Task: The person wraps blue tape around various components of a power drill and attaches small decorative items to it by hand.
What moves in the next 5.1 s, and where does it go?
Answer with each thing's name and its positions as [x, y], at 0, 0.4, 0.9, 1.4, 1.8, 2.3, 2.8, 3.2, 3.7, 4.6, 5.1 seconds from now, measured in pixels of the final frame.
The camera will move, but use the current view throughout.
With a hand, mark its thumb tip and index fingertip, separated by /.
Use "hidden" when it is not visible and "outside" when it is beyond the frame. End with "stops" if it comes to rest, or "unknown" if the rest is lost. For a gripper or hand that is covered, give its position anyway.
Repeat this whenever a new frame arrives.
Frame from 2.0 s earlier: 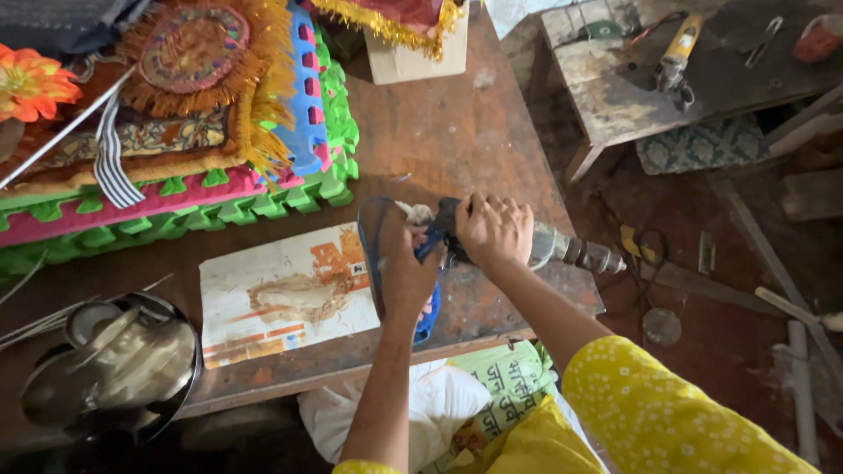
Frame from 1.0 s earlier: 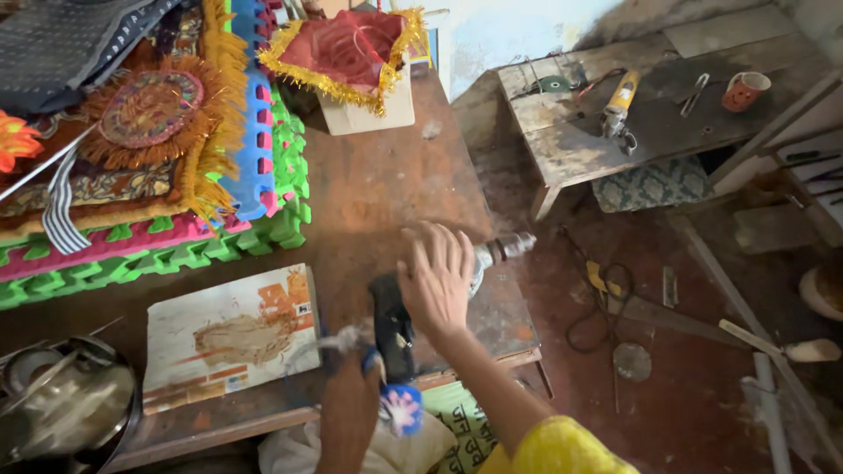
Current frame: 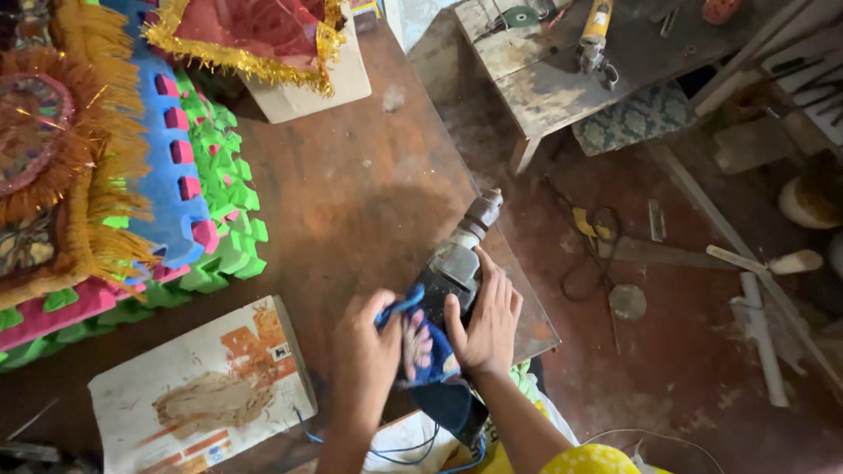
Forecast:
black and silver power drill with blue cord: [444, 292] [436, 299] [443, 303] [449, 306] [438, 295] [438, 307] [439, 312] [445, 310] [432, 309] stops
blue floral cloth: [419, 345] [362, 240] [424, 225] [428, 234] [418, 229] [420, 232] [424, 248] [410, 251] [423, 252] stops
left hand: [396, 315]/[392, 303] [413, 243]/[422, 228] [432, 257]/[443, 244] [439, 260]/[451, 242] [414, 238]/[412, 234] [452, 240]/[441, 241] [445, 253]/[438, 248] [486, 248]/[464, 235] [454, 246]/[444, 252] [463, 253]/[456, 255] [460, 254]/[457, 253]
right hand: [445, 295]/[482, 247] [448, 300]/[483, 252] [446, 299]/[484, 250] [446, 298]/[483, 251] [447, 300]/[483, 252] [444, 303]/[481, 257] [441, 311]/[479, 263] stops

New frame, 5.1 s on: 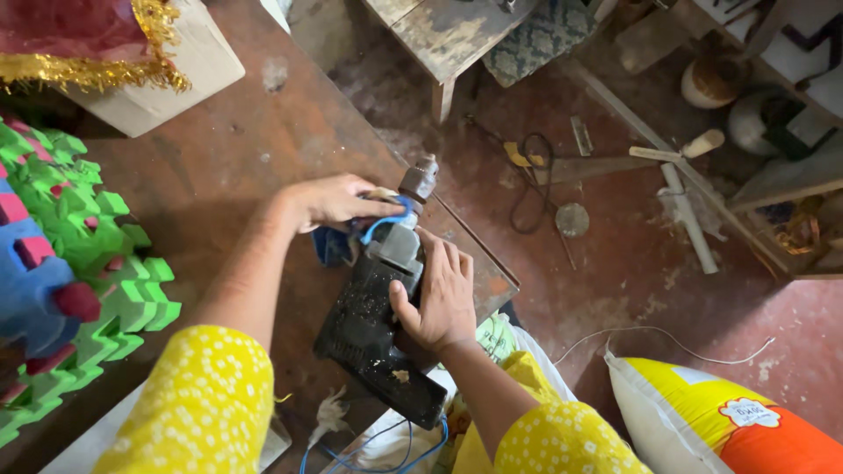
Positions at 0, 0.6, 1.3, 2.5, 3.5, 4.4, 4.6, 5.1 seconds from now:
black and silver power drill with blue cord: [381, 283] [388, 272] [386, 274] [388, 255] [384, 244] stops
blue floral cloth: [366, 226] [369, 213] [408, 195] [451, 271] [426, 243] [439, 186] [402, 173] [419, 158]
left hand: [403, 217]/[402, 215] [411, 198]/[414, 197] [424, 198]/[404, 180] [374, 226]/[358, 202] [402, 216]/[371, 196] stops
right hand: [392, 284]/[421, 228] [395, 271]/[426, 220] [399, 269]/[430, 221] [473, 270]/[451, 269] [440, 231]/[440, 218] [448, 167]/[443, 153] [405, 172]/[409, 158] [403, 124]/[399, 128]

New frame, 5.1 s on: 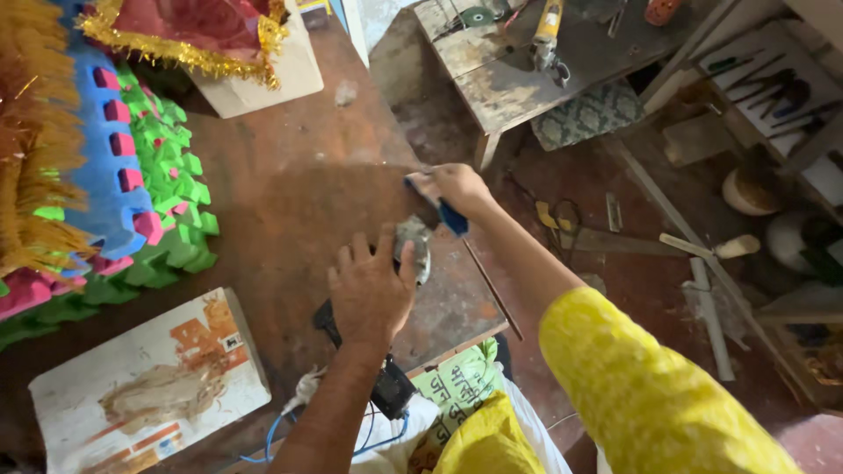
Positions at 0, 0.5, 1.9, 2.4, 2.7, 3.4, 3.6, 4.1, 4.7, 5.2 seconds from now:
blue floral cloth: [441, 207] [426, 223] [459, 303] [447, 259] [454, 272] [442, 265] [450, 266] [449, 269] [456, 274] [439, 221]
left hand: [410, 247]/[388, 226] [417, 250]/[394, 227] [421, 259]/[403, 233] [421, 254]/[403, 229] [419, 251]/[402, 227] [423, 254]/[405, 229] [422, 254]/[407, 232] stops
right hand: [433, 175]/[429, 178] [432, 234]/[427, 209] [451, 276]/[449, 255] [439, 247]/[441, 238] [453, 250]/[452, 236] [438, 210]/[436, 196] [430, 215]/[437, 215] [431, 222]/[439, 220] [437, 218]/[446, 220] [469, 169]/[454, 188]

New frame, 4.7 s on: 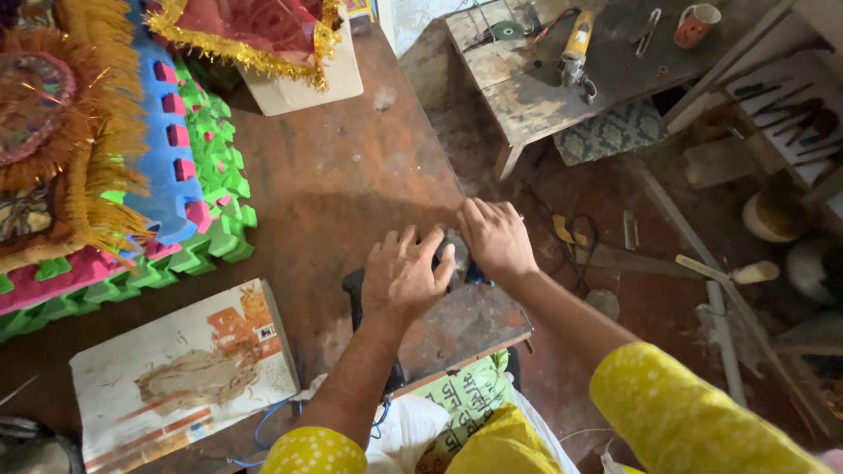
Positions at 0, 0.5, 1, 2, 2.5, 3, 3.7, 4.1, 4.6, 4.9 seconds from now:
black and silver power drill with blue cord: [415, 267] [424, 271] [400, 266] [376, 228] [371, 218] [384, 223] [381, 225] [380, 221] [393, 220] [394, 220]
blue floral cloth: [474, 271] [460, 220] [336, 317] [260, 184] [253, 183] [328, 260] [371, 239] [371, 237] [390, 184] [402, 172]
left hand: [450, 250]/[440, 226] [447, 253]/[437, 227] [378, 318]/[332, 296] [289, 182]/[249, 172] [284, 180]/[235, 161] [335, 258]/[322, 250] [370, 245]/[374, 236] [370, 245]/[371, 232] [384, 194]/[387, 180] [390, 183]/[397, 170]
right hand: [460, 217]/[468, 220] [493, 172]/[477, 190] [438, 321]/[446, 295] [393, 252]/[402, 180] [383, 226]/[406, 170] [390, 240]/[425, 197] [398, 238]/[419, 198] [399, 237]/[421, 197] [398, 235]/[429, 197] [399, 237]/[428, 198]

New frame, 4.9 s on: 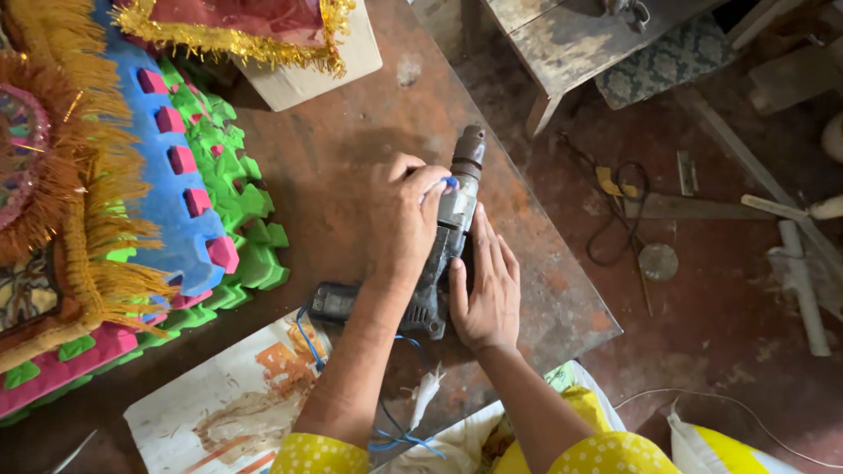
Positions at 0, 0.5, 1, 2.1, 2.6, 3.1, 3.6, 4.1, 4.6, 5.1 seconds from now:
black and silver power drill with blue cord: [444, 240] [441, 243] [436, 241] [433, 248] [421, 230] [422, 224] [421, 222] [427, 232] [421, 221] [423, 220]
blue floral cloth: [449, 183] [445, 179] [415, 187] [460, 325] [459, 227] [463, 231] [459, 218] [456, 206] [498, 182] [486, 207]
left hand: [436, 198]/[443, 181] [441, 180]/[446, 169] [410, 187]/[416, 186] [422, 212]/[420, 192] [424, 210]/[411, 171] [425, 211]/[410, 170] [423, 203]/[409, 167] [433, 214]/[419, 178] [425, 205]/[407, 168] [422, 204]/[405, 165]
right hand: [454, 260]/[483, 207] [453, 261]/[478, 207] [453, 258]/[475, 207] [476, 258]/[478, 240] [461, 196]/[462, 181] [464, 206]/[462, 188] [459, 191]/[458, 175] [463, 184]/[456, 173] [485, 138]/[478, 120] [493, 162]/[487, 145]

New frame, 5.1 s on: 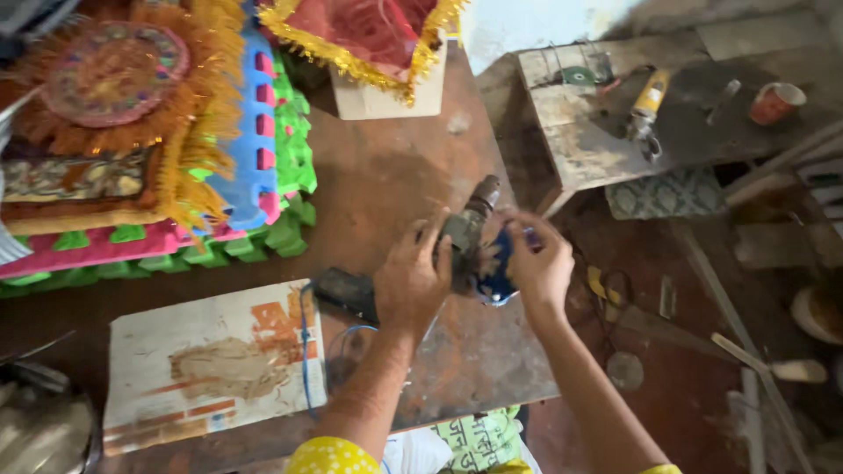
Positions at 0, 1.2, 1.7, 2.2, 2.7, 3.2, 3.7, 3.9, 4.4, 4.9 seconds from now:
black and silver power drill with blue cord: [441, 257] [435, 270] [426, 268] [417, 263] [419, 281] [416, 325] [416, 325] [439, 355] [483, 347] [506, 343]
blue floral cloth: [495, 261] [486, 252] [481, 254] [476, 239] [493, 239] [523, 264] [567, 400] [550, 402] [520, 348] [521, 382]
left hand: [448, 239]/[444, 206] [455, 242]/[451, 210] [444, 243]/[439, 208] [425, 239]/[426, 200] [432, 240]/[408, 220] [537, 269]/[510, 296] [555, 382]/[559, 429] [548, 392]/[553, 433] [519, 330]/[509, 361] [523, 375]/[514, 389]
right hand: [511, 227]/[510, 213] [493, 220]/[456, 213] [483, 216]/[455, 214] [489, 211]/[448, 200] [492, 204]/[454, 213] [549, 236]/[507, 254] [425, 342]/[375, 327] [434, 378]/[372, 359] [459, 359]/[423, 367] [480, 359]/[457, 378]

